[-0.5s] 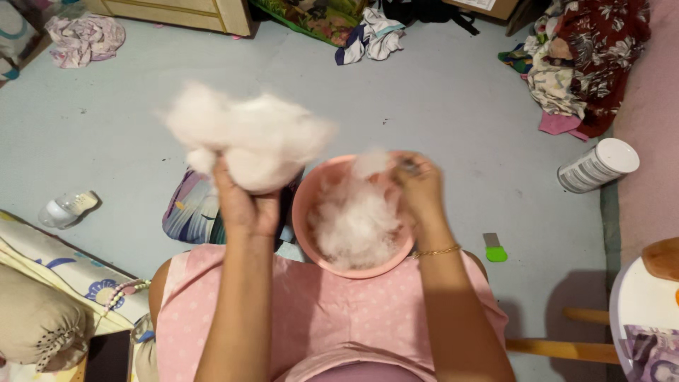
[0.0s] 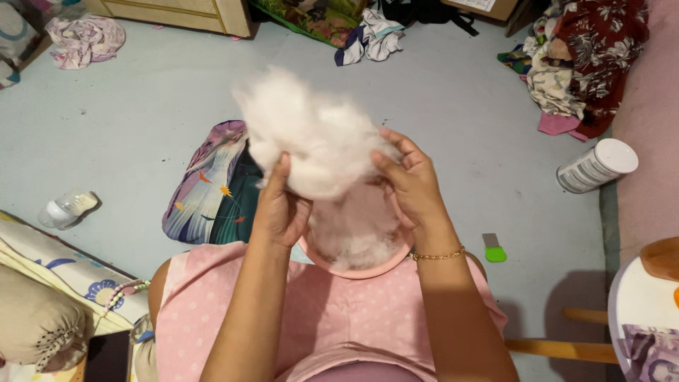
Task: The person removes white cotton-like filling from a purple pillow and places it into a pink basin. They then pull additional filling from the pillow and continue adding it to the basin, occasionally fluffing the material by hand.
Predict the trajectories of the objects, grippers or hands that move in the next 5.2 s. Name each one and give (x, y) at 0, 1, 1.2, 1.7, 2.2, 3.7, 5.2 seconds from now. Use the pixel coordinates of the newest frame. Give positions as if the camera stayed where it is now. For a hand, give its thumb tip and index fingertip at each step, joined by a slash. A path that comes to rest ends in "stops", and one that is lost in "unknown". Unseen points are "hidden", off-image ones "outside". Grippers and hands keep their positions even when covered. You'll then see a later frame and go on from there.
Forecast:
clump of white cotton filling: (313, 136) (352, 199) (345, 194) (290, 192) (332, 170) (356, 218) (394, 161)
left hand: (286, 157)/(288, 136) (340, 172)/(342, 161) (320, 166)/(323, 154) (262, 162)/(268, 149) (300, 140)/(289, 137) (340, 146)/(340, 147) (326, 149)/(321, 136)
right hand: (382, 151)/(376, 136) (384, 155)/(379, 149) (400, 137)/(402, 134) (487, 118)/(490, 118) (378, 177)/(374, 156) (366, 198)/(363, 182) (428, 131)/(430, 121)

